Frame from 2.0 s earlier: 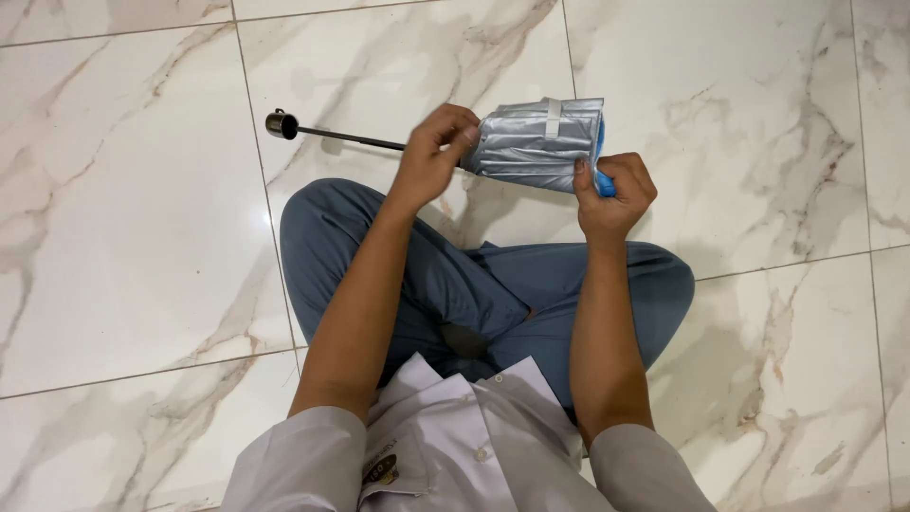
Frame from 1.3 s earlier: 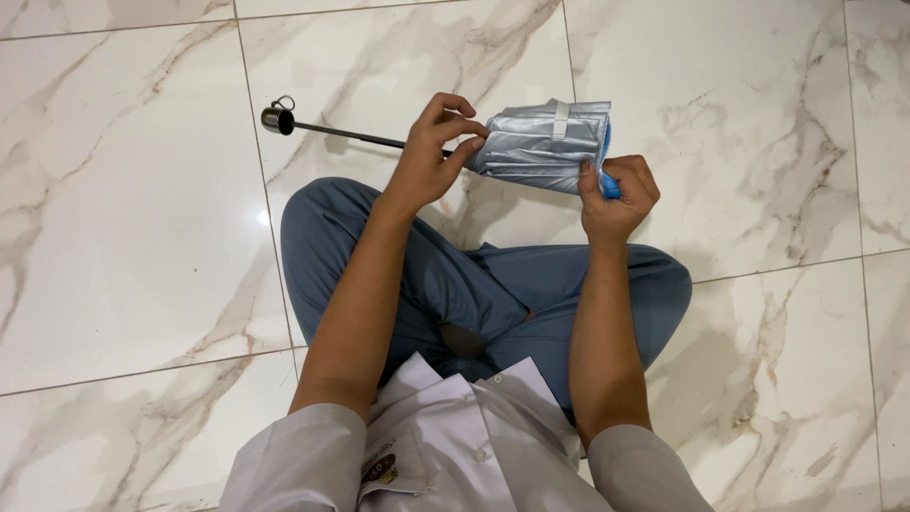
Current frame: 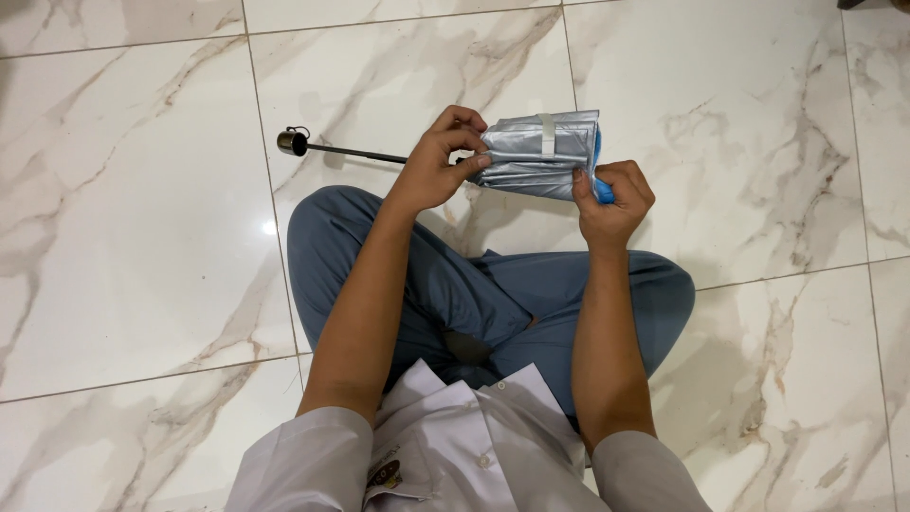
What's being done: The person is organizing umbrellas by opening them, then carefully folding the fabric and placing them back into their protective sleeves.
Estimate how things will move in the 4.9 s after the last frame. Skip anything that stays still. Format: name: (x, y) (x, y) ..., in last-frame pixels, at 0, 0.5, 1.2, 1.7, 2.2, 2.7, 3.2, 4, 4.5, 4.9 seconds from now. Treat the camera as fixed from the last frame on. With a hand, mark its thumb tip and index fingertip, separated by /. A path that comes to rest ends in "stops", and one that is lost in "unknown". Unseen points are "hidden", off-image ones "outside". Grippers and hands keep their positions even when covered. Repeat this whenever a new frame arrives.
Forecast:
blue and silver folding umbrella: (519, 156) (521, 154) (535, 143) (504, 139) (489, 147) (474, 147) (480, 145) (521, 165) (520, 192) (524, 193)
left hand: (493, 159)/(486, 157) (494, 157)/(483, 159) (492, 146)/(467, 174) (509, 138)/(491, 112) (498, 137)/(483, 121) (462, 122)/(450, 130) (464, 116)/(443, 125) (521, 212)/(530, 128) (499, 222)/(494, 219) (508, 215)/(502, 212)
right hand: (577, 167)/(587, 183) (578, 164)/(587, 184) (598, 155)/(601, 177) (561, 158)/(559, 182) (535, 155)/(533, 184) (526, 155)/(523, 178) (537, 154)/(534, 178) (575, 159)/(580, 187) (555, 171)/(563, 185) (576, 160)/(571, 179)

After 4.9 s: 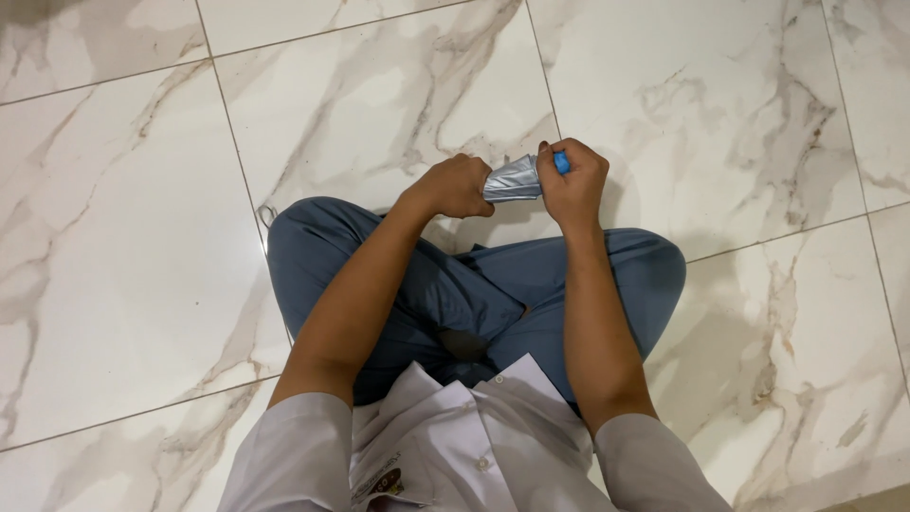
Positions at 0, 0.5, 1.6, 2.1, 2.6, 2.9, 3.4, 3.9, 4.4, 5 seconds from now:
blue and silver folding umbrella: (500, 183) (501, 183) (486, 175) (492, 177) (505, 205) (519, 197) (506, 176) (498, 193) (489, 199) (489, 199)
left hand: (487, 207)/(481, 205) (484, 216)/(476, 214) (468, 196)/(463, 185) (483, 147)/(481, 158) (517, 177)/(510, 175) (526, 165)/(521, 170) (483, 193)/(484, 186) (485, 221)/(479, 223) (484, 231)/(473, 226) (490, 235)/(484, 224)
right hand: (548, 145)/(545, 164) (531, 195)/(555, 130) (538, 142)/(525, 159) (549, 230)/(573, 129) (513, 248)/(527, 224) (563, 200)/(568, 199) (513, 208)/(550, 132) (514, 185)/(524, 174) (503, 194)/(505, 183) (503, 187)/(511, 182)

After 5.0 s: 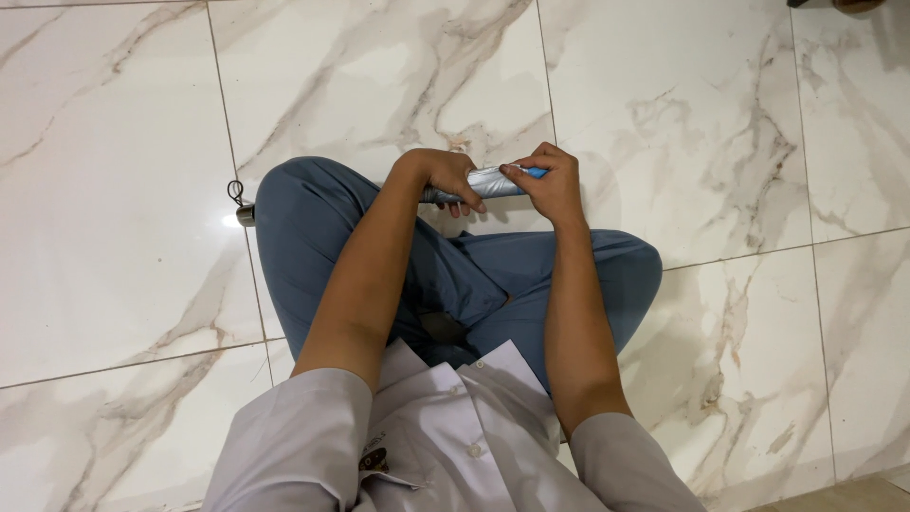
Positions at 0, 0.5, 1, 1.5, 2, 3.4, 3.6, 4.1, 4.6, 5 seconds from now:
blue and silver folding umbrella: (486, 182) (522, 152) (519, 151) (528, 154) (500, 172) (449, 87) (466, 91) (505, 132) (488, 123) (496, 116)
left hand: (484, 217)/(477, 207) (496, 155)/(493, 131) (496, 161)/(486, 157) (519, 172)/(525, 132) (486, 204)/(475, 193) (436, 105)/(432, 105) (443, 105)/(440, 103) (472, 129)/(472, 132) (457, 121)/(454, 123) (466, 103)/(467, 108)
right hand: (501, 171)/(510, 167) (574, 149)/(579, 151) (563, 144)/(573, 146) (558, 147)/(569, 147) (522, 161)/(527, 157) (462, 102)/(468, 94) (474, 116)/(486, 107) (509, 153)/(526, 153) (495, 145)/(512, 142) (503, 138)/(521, 137)

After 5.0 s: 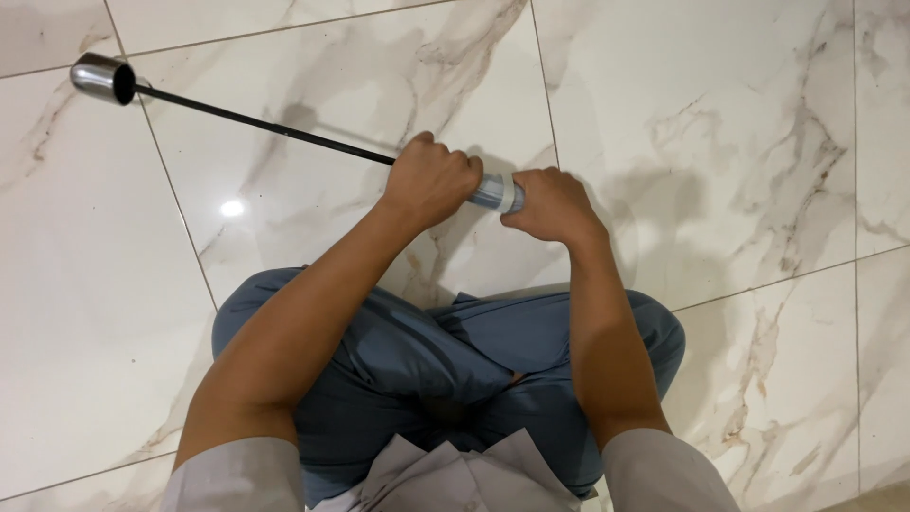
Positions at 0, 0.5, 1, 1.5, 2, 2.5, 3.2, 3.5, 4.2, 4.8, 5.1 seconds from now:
blue and silver folding umbrella: (486, 191) (466, 190) (471, 198) (467, 209) (459, 208) (465, 211) (473, 235) (476, 234) (464, 223) (476, 223) (476, 215)
left hand: (450, 175)/(451, 184) (435, 197)/(432, 183) (435, 195)/(435, 190) (433, 212)/(434, 202) (425, 219)/(420, 194) (435, 220)/(440, 209) (446, 244)/(450, 242) (449, 242)/(453, 238) (435, 235)/(439, 232) (453, 250)/(447, 250) (457, 250)/(443, 246)
right hand: (496, 220)/(517, 213) (491, 214)/(506, 207) (489, 225)/(506, 219) (493, 245)/(506, 246) (483, 239)/(505, 238) (474, 227)/(493, 230) (487, 271)/(505, 266) (494, 264)/(512, 267) (501, 246)/(511, 238) (511, 197)/(503, 143) (482, 216)/(465, 176)

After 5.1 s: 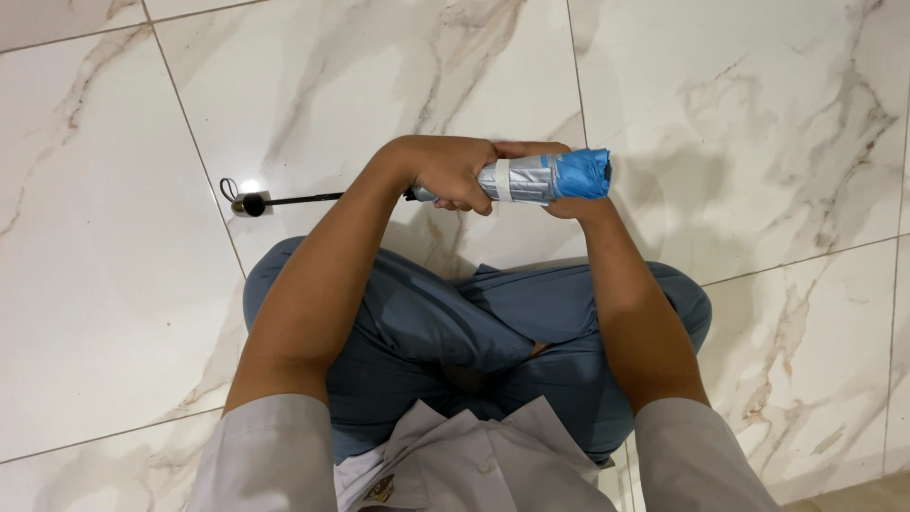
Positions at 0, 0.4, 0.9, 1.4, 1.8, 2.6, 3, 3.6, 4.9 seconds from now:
blue and silver folding umbrella: (503, 179) (494, 140) (493, 110) (497, 123) (516, 129) (535, 158) (774, 428) (549, 223) (525, 212)
left hand: (484, 214)/(470, 211) (482, 175)/(467, 178) (486, 141)/(467, 143) (485, 156)/(471, 157) (504, 159)/(487, 161) (518, 170)/(497, 163) (744, 355)/(728, 340) (564, 254)/(546, 181) (503, 232)/(485, 178)
right hand: (508, 182)/(492, 140) (511, 160)/(499, 173) (495, 158)/(503, 141) (510, 140)/(512, 134) (523, 134)/(555, 147) (878, 217)/(852, 125) outside (527, 204)/(526, 199) (518, 225)/(539, 194)

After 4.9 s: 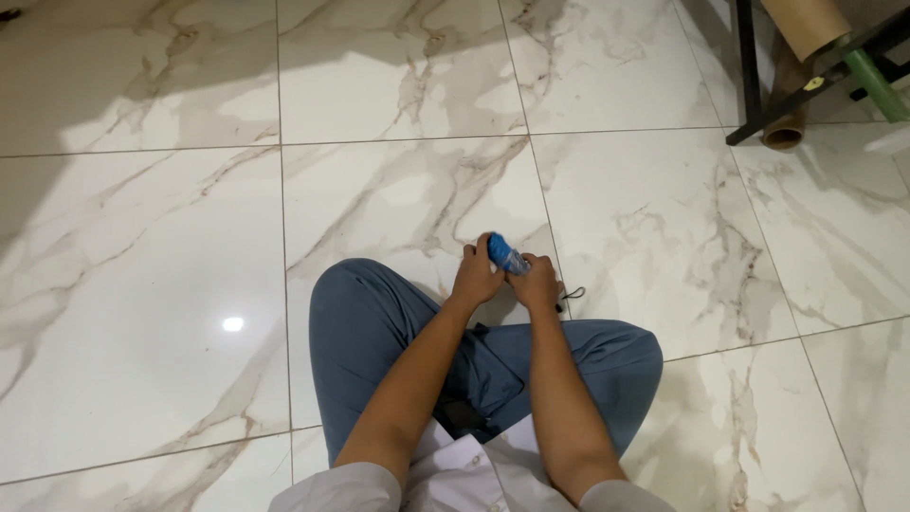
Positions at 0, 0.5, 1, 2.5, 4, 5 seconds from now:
blue and silver folding umbrella: (515, 262) (502, 284) (480, 274) outside outside (339, 274)
blue umbrella sleeve in plastic wrap: hidden hidden hidden outside outside (204, 392)
left hand: (501, 268)/(489, 234) (496, 277)/(497, 255) (460, 258)/(446, 232) outside outside (248, 341)/(217, 316)
right hand: (510, 274)/(523, 257) (494, 299)/(511, 277) (474, 301)/(484, 277) outside outside (320, 319)/(331, 294)

